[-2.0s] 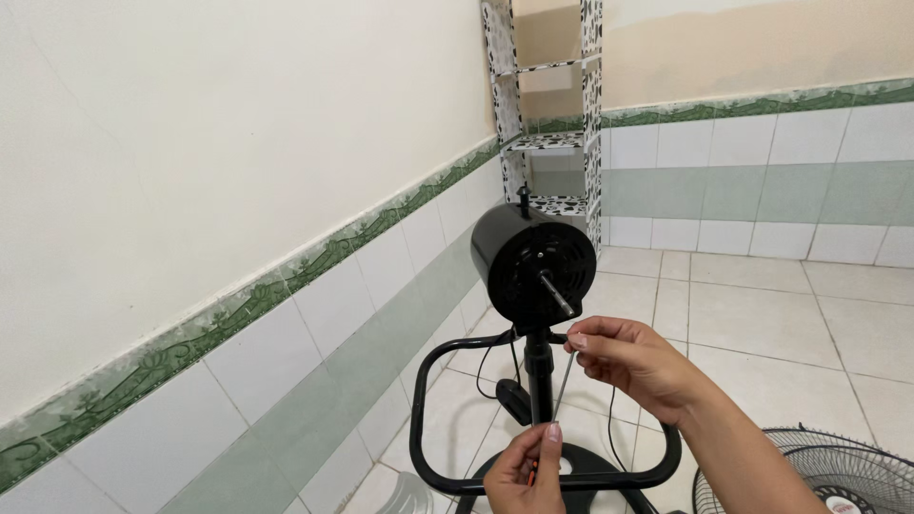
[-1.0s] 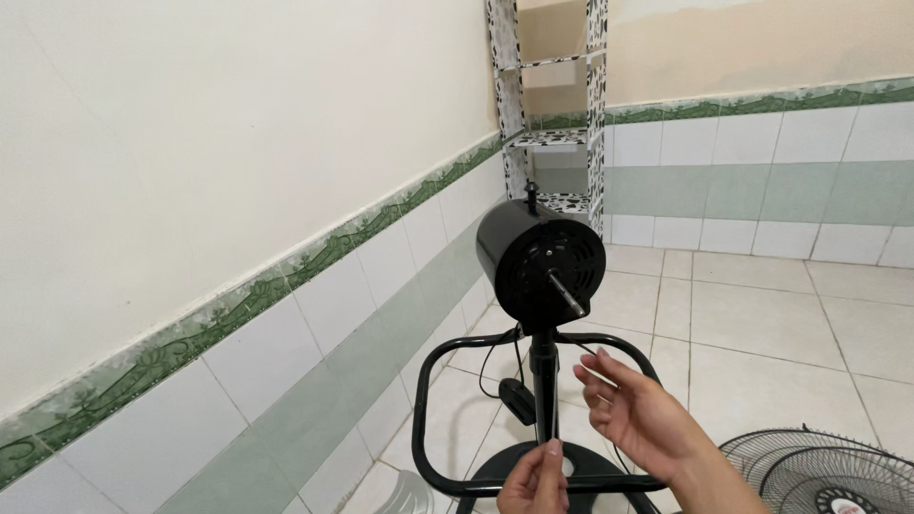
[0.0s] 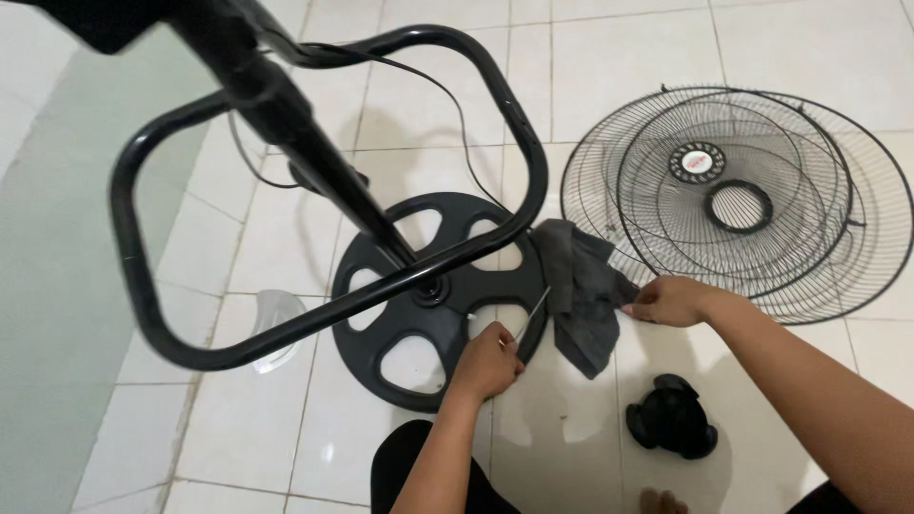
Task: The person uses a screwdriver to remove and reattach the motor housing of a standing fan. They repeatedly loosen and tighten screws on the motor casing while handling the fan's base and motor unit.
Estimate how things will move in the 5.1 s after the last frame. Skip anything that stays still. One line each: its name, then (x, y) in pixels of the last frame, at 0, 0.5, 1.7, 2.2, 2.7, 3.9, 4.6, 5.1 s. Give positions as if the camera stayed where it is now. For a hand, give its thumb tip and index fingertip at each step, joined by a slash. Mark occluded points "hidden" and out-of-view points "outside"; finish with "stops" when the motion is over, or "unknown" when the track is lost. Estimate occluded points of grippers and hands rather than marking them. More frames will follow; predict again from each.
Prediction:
screwdriver with long metal shaft: (523, 331) (546, 316) (551, 286) hidden hidden outside outside outside
dark gray cloth: (583, 293) (577, 275) (558, 245) hidden hidden hidden hidden hidden
left hand: (516, 341)/(514, 347) (546, 333)/(545, 331) (614, 307)/(616, 319) unknown
right hand: (627, 313)/(641, 311) (588, 359)/(609, 360) (612, 301)/(610, 320) unknown

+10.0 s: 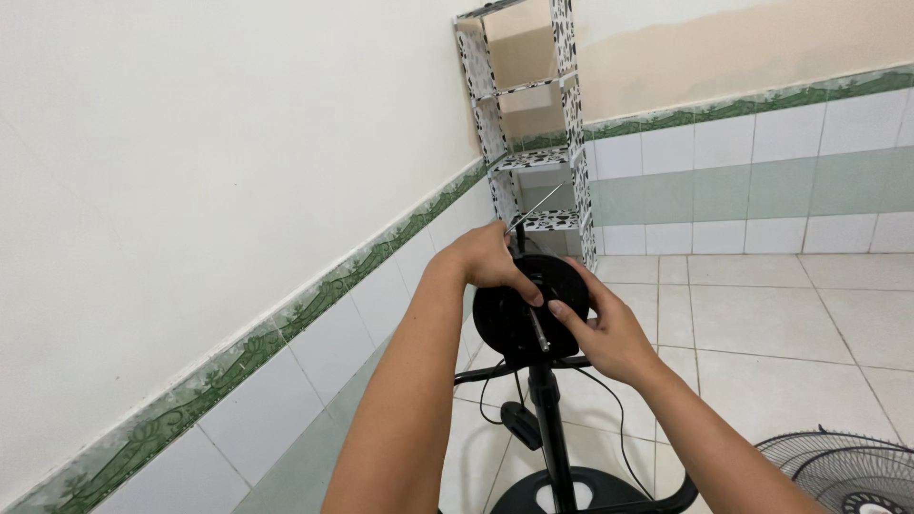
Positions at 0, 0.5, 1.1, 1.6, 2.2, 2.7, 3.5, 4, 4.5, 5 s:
screwdriver with long metal shaft: (526, 216) (525, 216) (532, 226) (557, 310) (589, 415) (573, 377) (567, 366) (563, 371) stops
black fan motor housing: (528, 304) (531, 305) (530, 314) (550, 301) (524, 290) stops
left hand: (530, 302)/(507, 248) (531, 304)/(505, 254) (530, 315)/(505, 254) (549, 282)/(497, 244) (584, 434)/(609, 437) (573, 389)/(602, 388) (566, 375)/(596, 372) (560, 380)/(590, 368) stops
right hand: (553, 304)/(566, 257) (562, 312)/(573, 263) (561, 318)/(572, 273) (573, 297)/(567, 269) (564, 296)/(558, 269) (558, 301)/(559, 272) stops

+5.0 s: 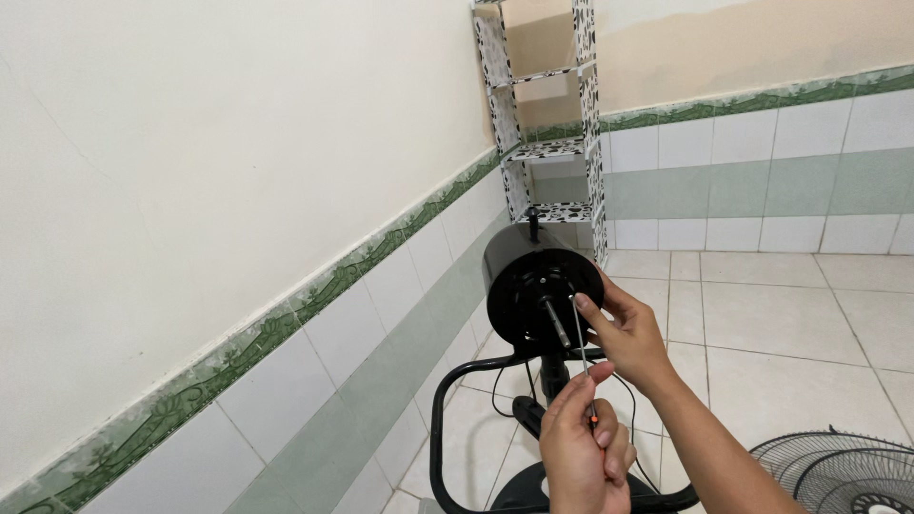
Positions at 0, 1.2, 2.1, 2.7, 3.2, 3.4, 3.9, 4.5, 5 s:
screwdriver with long metal shaft: (586, 371) (546, 421) outside outside outside outside outside outside outside
black fan motor housing: (543, 290) (512, 287) stops
dark gray cloth: hidden outside outside outside (652, 484) (657, 467) (733, 452) outside outside
left hand: (583, 379)/(614, 369) (546, 439)/(555, 432) unknown
right hand: (580, 299)/(585, 266) (610, 352)/(619, 327) unknown

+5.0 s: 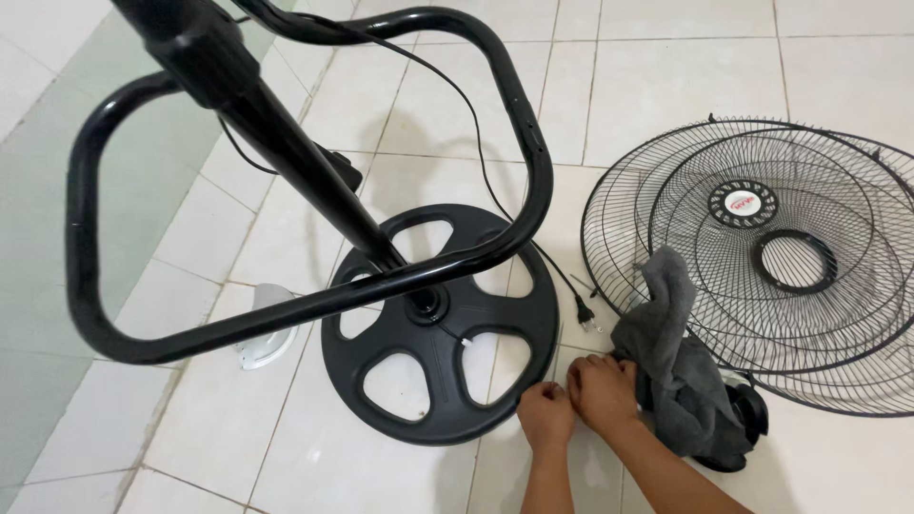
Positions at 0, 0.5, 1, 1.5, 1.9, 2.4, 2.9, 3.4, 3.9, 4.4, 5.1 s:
screwdriver with long metal shaft: (554, 377) (532, 339) (463, 219) hidden hidden hidden hidden hidden hidden hidden hidden
small metal screw: (608, 363) (640, 327) (461, 31) outside outside outside outside outside outside hidden hidden
left hand: (556, 385)/(558, 390) (603, 358)/(598, 348) (473, 281)/(484, 272) unknown
right hand: (572, 379)/(576, 376) (651, 324)/(647, 317) (485, 58)/(489, 40) outside outside outside outside outside outside unknown

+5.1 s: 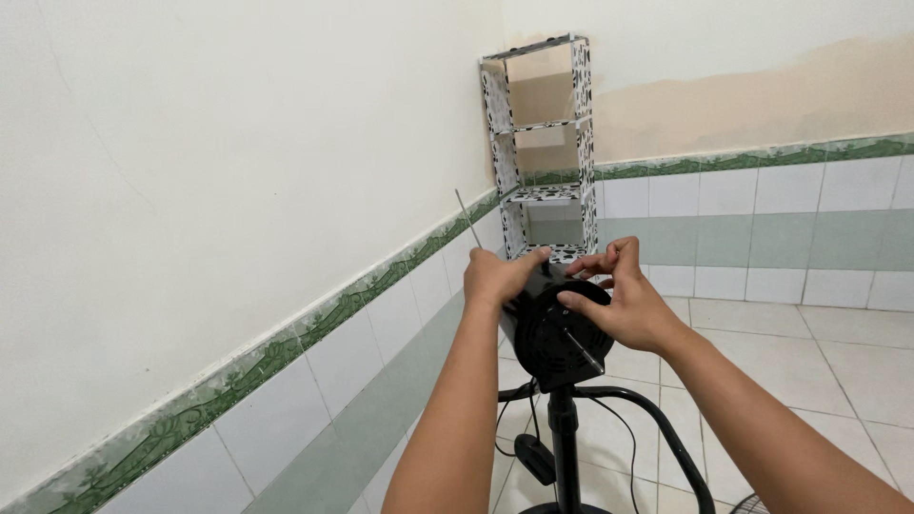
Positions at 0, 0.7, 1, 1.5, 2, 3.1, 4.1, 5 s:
screwdriver with long metal shaft: (474, 237) hidden hidden hidden hidden (487, 282) (481, 279) (486, 273)
black fan motor housing: (558, 326) (563, 334) (560, 335) (568, 336) (564, 332) (574, 335) (564, 313) (562, 311)
left hand: (549, 253)/(491, 262) (563, 275)/(522, 292) (567, 275)/(519, 291) (564, 274)/(525, 291) (539, 271)/(517, 288) (545, 274)/(538, 303) (539, 259)/(531, 291) (539, 256)/(529, 292)
right hand: (569, 291)/(604, 262) (566, 315)/(566, 258) (570, 315)/(573, 262) (561, 315)/(563, 267) (551, 308)/(555, 263) (573, 309)/(545, 274) (553, 359)/(621, 307) (547, 337)/(608, 307)

